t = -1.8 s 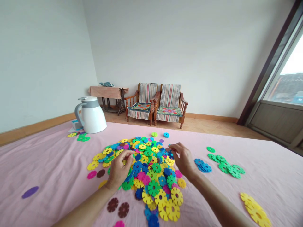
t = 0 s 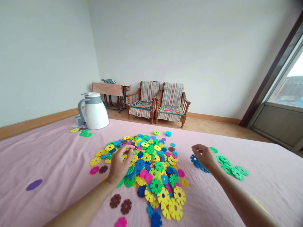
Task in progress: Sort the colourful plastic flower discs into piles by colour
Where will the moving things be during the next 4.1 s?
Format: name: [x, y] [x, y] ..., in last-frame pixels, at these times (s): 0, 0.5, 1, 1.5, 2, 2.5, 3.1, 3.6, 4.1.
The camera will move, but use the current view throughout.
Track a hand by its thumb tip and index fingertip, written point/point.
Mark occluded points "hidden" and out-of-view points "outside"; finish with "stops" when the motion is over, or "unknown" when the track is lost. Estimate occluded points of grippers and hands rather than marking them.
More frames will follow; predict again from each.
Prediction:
blue flower disc: hidden hidden [138, 164] [137, 166] [180, 163] [187, 162] [194, 160] stops
green flower disc: hidden hidden hidden hidden [175, 170] [175, 170] [176, 168] [184, 167] [216, 155]
right hand: [192, 150]/[191, 151] outside/[149, 184] [149, 169]/[147, 154] [138, 170]/[136, 168] [182, 158]/[178, 159] [190, 158]/[186, 157] [178, 172]/[176, 166] [185, 163]/[185, 166] [219, 153]/[217, 153]

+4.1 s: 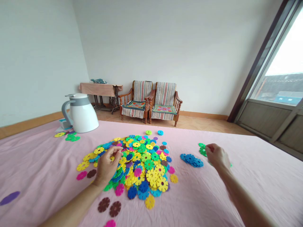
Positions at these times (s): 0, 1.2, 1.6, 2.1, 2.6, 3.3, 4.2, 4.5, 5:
green flower disc: hidden [160, 156] [204, 151] [204, 153] hidden hidden hidden hidden hidden
lime green flower disc: [146, 156] [146, 156] [146, 156] [146, 156] [146, 159] [147, 130] [149, 132] stops
left hand: [121, 151]/[122, 150] [121, 152]/[122, 151] [121, 152]/[122, 151] [137, 161]/[141, 157] [143, 164]/[151, 160] [147, 131]/[146, 128] [149, 132]/[149, 129] [152, 133]/[153, 131] [153, 133]/[153, 131]
right hand: [206, 148]/[205, 149] [163, 154]/[160, 153] [208, 148]/[205, 148] [173, 159]/[169, 160] [171, 163]/[167, 165] [170, 161]/[166, 166] stops

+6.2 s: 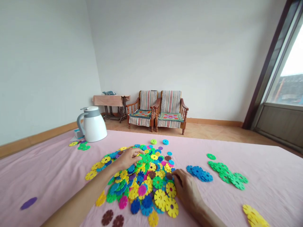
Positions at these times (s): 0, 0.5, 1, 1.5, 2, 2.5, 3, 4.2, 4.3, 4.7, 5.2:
green flower disc: [158, 182] [158, 182] [167, 186] [182, 177] hidden hidden hidden hidden hidden hidden hidden
yellow flower disc: hidden hidden hidden [160, 190] [160, 189] [166, 197] [170, 191] [172, 190] [180, 187] [228, 194] [239, 200]
left hand: [144, 158]/[145, 156] [146, 163]/[143, 161] [168, 183]/[163, 181] [165, 185]/[162, 183] [163, 187]/[164, 177] [166, 191]/[168, 176] [166, 190]/[166, 179] [159, 182]/[159, 177] [156, 178]/[156, 175] [154, 176]/[154, 174] [153, 177]/[154, 174]
right hand: [176, 176]/[171, 179] [185, 177]/[179, 176] [175, 200]/[169, 178] [183, 183]/[181, 170] [191, 174]/[187, 168] [168, 205]/[163, 190] [168, 200]/[170, 188] [174, 201]/[170, 183] [182, 195]/[179, 179] [228, 198]/[227, 189] [206, 198]/[201, 190]

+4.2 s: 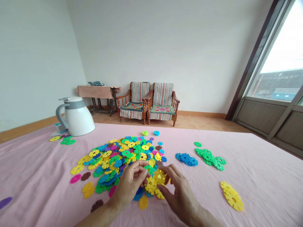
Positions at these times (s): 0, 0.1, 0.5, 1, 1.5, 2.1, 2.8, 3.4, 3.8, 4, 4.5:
yellow flower disc: [160, 177] [168, 173] [209, 175] [219, 179] stops
yellow flower disc: [161, 176] [161, 176] [161, 176] [161, 176] [162, 176] [205, 181] [209, 181] stops
yellow flower disc: [160, 192] [160, 192] [160, 192] [160, 192] [160, 192] [160, 192] [160, 191] [187, 183] [204, 189] [214, 192] [214, 192]
left hand: [149, 171]/[149, 166] [145, 167]/[146, 165] [144, 166]/[144, 164] [143, 167]/[144, 164] [142, 167]/[144, 164] stops
right hand: [162, 186]/[159, 171] [170, 180]/[168, 167] [210, 179]/[209, 171] [191, 180]/[187, 174] [166, 182]/[157, 170] [202, 172]/[200, 177] [165, 196]/[158, 185] [185, 175]/[183, 179] [186, 172]/[184, 174] [161, 188]/[151, 178] [153, 198]/[148, 186]

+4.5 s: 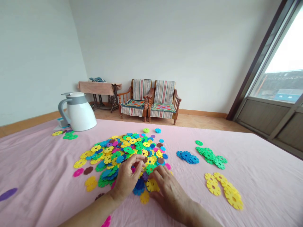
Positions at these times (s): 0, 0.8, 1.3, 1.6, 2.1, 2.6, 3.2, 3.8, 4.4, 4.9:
yellow flower disc: [152, 185] [198, 175] [210, 184] stops
yellow flower disc: hidden [157, 183] [157, 183] [154, 181] [197, 180] [202, 186] stops
left hand: [142, 162]/[144, 159] [143, 163]/[145, 161] [143, 162]/[145, 160] [143, 163]/[145, 160] [143, 163]/[146, 161] [153, 191]/[160, 181] [146, 171]/[150, 172] [141, 187]/[144, 179] [145, 174]/[146, 173] [150, 184]/[150, 182]
right hand: [154, 193]/[149, 182] [194, 167]/[193, 172] [161, 189]/[154, 180] [157, 185]/[154, 185] [197, 170]/[195, 178] [173, 179]/[166, 185] [168, 175]/[163, 177] [153, 189]/[151, 181] [160, 179]/[158, 182] [159, 185]/[157, 179]

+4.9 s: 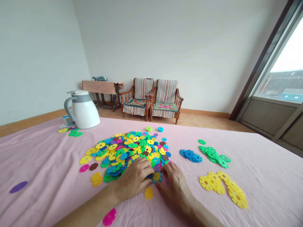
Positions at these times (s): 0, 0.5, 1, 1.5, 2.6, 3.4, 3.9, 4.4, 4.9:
light blue flower disc: hidden [160, 174] [160, 174] [160, 174] [164, 167] [157, 173] [171, 140] [161, 128] [160, 129]
left hand: [154, 181]/[154, 178] [153, 179]/[152, 180] [152, 178]/[152, 176] [152, 178]/[155, 178] [153, 173]/[155, 172] [154, 171]/[148, 179] [144, 157]/[146, 160] stops
right hand: [162, 182]/[161, 176] [161, 180]/[162, 175] [166, 175]/[164, 175] [163, 179]/[163, 173] [169, 169]/[169, 168] [158, 181]/[158, 165] [170, 142]/[172, 139] [160, 129]/[163, 127] [159, 130]/[161, 129]

